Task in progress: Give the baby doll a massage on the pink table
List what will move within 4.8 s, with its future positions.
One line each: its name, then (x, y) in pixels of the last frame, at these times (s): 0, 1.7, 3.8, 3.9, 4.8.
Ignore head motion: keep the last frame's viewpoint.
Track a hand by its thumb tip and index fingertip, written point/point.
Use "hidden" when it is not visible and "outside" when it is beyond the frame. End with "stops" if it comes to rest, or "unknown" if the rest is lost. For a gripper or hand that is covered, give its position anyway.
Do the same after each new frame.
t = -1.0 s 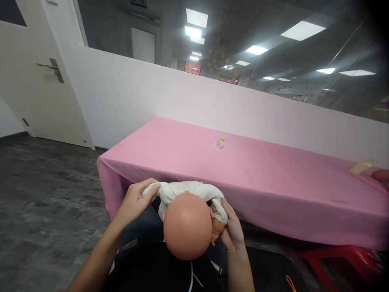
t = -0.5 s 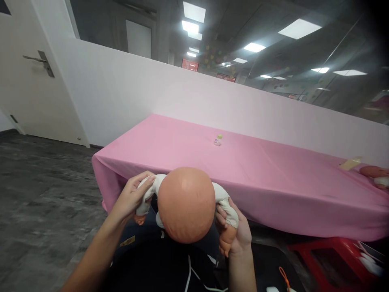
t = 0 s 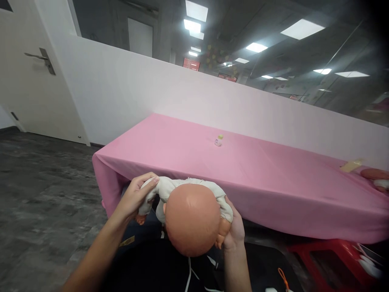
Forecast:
baby doll in white onesie: (190, 211) (184, 211) (187, 142) (185, 144) (182, 146)
right hand: (222, 196)/(218, 203) (225, 196)/(220, 215) (207, 139)/(209, 140) (207, 141)/(208, 141) (207, 147)/(207, 143)

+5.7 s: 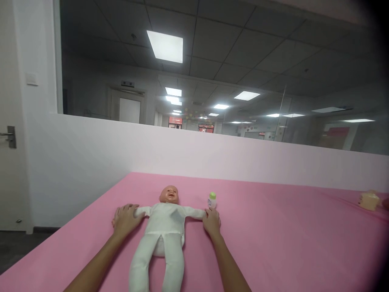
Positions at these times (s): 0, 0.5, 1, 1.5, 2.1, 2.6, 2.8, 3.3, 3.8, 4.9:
baby doll in white onesie: (165, 227) (172, 232) stops
left hand: (145, 209)/(140, 205) (166, 217)/(169, 205) (170, 209)/(171, 205) (170, 210)/(169, 199) (170, 212)/(169, 198) (169, 212)/(171, 197) (173, 204)/(170, 192) (177, 199)/(175, 189) (174, 195)/(174, 190) (172, 195)/(174, 190)
right hand: (206, 213)/(204, 208) (188, 211)/(188, 203) (188, 207)/(188, 209) (184, 209)/(185, 200) (182, 212)/(184, 199) (184, 211)/(184, 200) (186, 204)/(187, 195) (181, 198)/(182, 189) stops

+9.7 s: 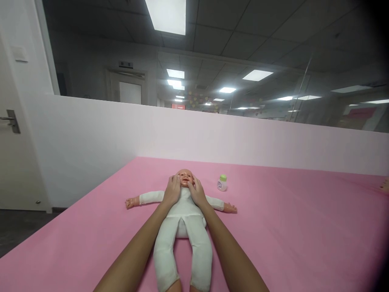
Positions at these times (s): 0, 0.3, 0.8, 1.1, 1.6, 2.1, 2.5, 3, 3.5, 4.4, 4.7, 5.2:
left hand: (178, 177)/(181, 173) (178, 177)/(181, 173) (178, 177)/(182, 173) (178, 177)/(181, 173) (179, 177)/(182, 173) (179, 177)/(182, 172) (179, 177)/(182, 172) (180, 177)/(182, 172) (181, 180)/(180, 173) (181, 181)/(179, 174) (181, 181)/(179, 174) (184, 183)/(180, 174)

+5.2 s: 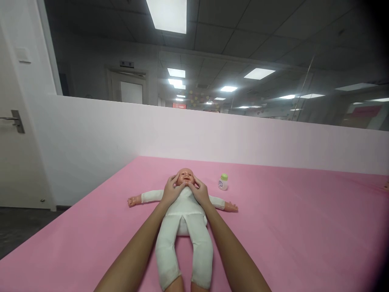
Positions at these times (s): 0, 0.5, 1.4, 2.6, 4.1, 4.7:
left hand: (185, 182)/(181, 173) (185, 182)/(180, 173) (185, 179)/(182, 181) (185, 181)/(182, 184) (185, 181)/(181, 185) (192, 171)/(196, 170)
right hand: (189, 182)/(191, 175) (190, 182)/(192, 174) (189, 182)/(190, 183) (190, 182)/(190, 183) (191, 182)/(190, 182) (205, 176)/(200, 176)

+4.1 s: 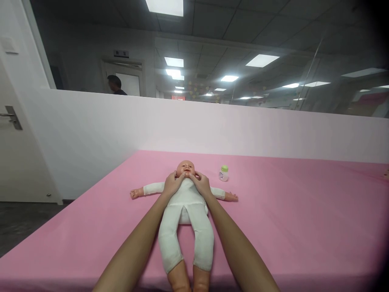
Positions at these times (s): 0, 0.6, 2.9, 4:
left hand: (185, 173)/(181, 177) (192, 164)/(196, 162) (190, 152)/(198, 153) (188, 200)/(189, 186)
right hand: (190, 174)/(190, 174) (204, 168)/(199, 168) (186, 161)/(186, 148) (189, 201)/(188, 188)

